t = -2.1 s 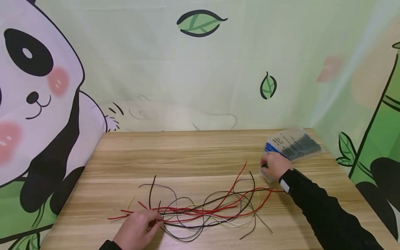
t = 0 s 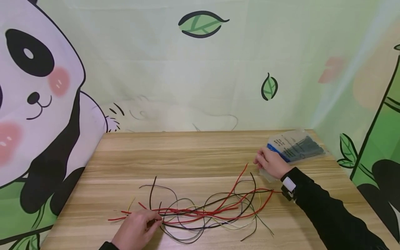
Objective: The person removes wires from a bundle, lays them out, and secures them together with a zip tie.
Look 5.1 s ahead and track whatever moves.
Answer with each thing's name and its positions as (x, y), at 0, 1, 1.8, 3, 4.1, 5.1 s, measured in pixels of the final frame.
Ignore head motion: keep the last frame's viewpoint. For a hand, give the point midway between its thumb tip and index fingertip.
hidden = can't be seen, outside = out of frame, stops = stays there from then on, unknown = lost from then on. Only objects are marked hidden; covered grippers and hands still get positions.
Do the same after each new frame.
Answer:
black zip tie: hidden (261, 156) (263, 142) (233, 145) (186, 160) (182, 165)
left hand: (163, 215) (163, 214) (162, 214) (176, 199) (196, 169) (184, 161)
right hand: (249, 155) (253, 148) (258, 124) (230, 141) (209, 189) (207, 195)

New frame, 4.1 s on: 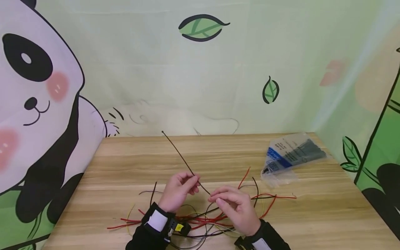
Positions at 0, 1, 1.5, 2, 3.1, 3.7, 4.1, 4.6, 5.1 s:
black zip tie: (187, 165) (182, 170) (189, 176) (193, 178) (197, 192) (195, 196) (194, 190) stops
left hand: (197, 174) (184, 166) (189, 169) (193, 174) (195, 189) (193, 187) (192, 179) (194, 185) (194, 181)
right hand: (211, 195) (209, 200) (212, 221) (214, 227) (213, 223) (210, 231) (209, 228) (208, 226) (207, 225)

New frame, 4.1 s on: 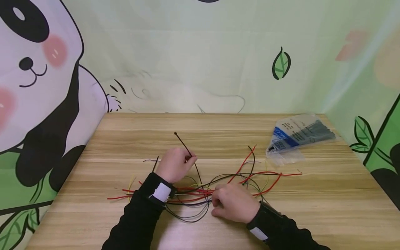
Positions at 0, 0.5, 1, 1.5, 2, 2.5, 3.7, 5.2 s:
right hand: (211, 204) (210, 202) (209, 201) (209, 197) (207, 199) (207, 202) (213, 199) (209, 188)

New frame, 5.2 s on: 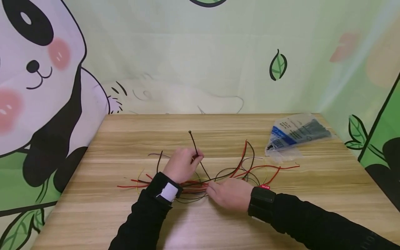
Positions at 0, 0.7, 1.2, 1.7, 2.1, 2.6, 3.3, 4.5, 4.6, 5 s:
black zip tie: (202, 165) (207, 172) (207, 172) (207, 172) (207, 173) stops
left hand: (201, 155) (208, 163) (207, 163) (206, 163) (205, 163) (205, 164) (202, 164) unknown
right hand: (210, 186) (209, 185) (225, 189) (226, 191) (222, 188) (220, 192) (206, 165) (202, 159) stops

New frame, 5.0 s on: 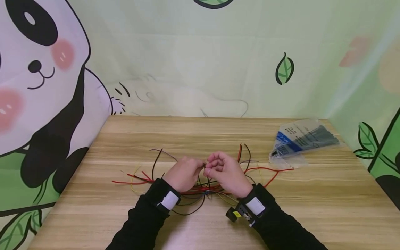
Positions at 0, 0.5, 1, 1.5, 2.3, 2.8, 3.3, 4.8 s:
bundle of colored wires: (204, 189) (204, 190) (203, 189) (203, 189) (201, 184) (199, 182) (195, 187) (195, 187)
black zip tie: (208, 181) (208, 181) (207, 180) (202, 170) (200, 159) (198, 160) (191, 154) (194, 151)
left hand: (201, 166) (202, 166) (202, 161) (193, 150) (200, 162) (196, 156) (189, 148) (193, 163)
right hand: (203, 163) (203, 163) (202, 165) (200, 169) (202, 167) (199, 171) (197, 179) (196, 177)

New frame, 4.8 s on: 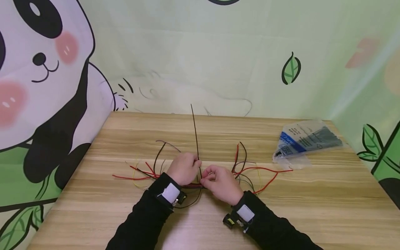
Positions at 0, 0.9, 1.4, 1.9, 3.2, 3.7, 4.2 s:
bundle of colored wires: (199, 185) (198, 189) (197, 195) (200, 194) (202, 163) (211, 163) hidden
black zip tie: (198, 149) (196, 150) (197, 163) (196, 158) (183, 148) (186, 147) hidden
left hand: (197, 161) (195, 160) (195, 169) (205, 174) (204, 160) (209, 162) unknown
right hand: (200, 176) (198, 183) (198, 187) (212, 168) (278, 127) (278, 127) unknown

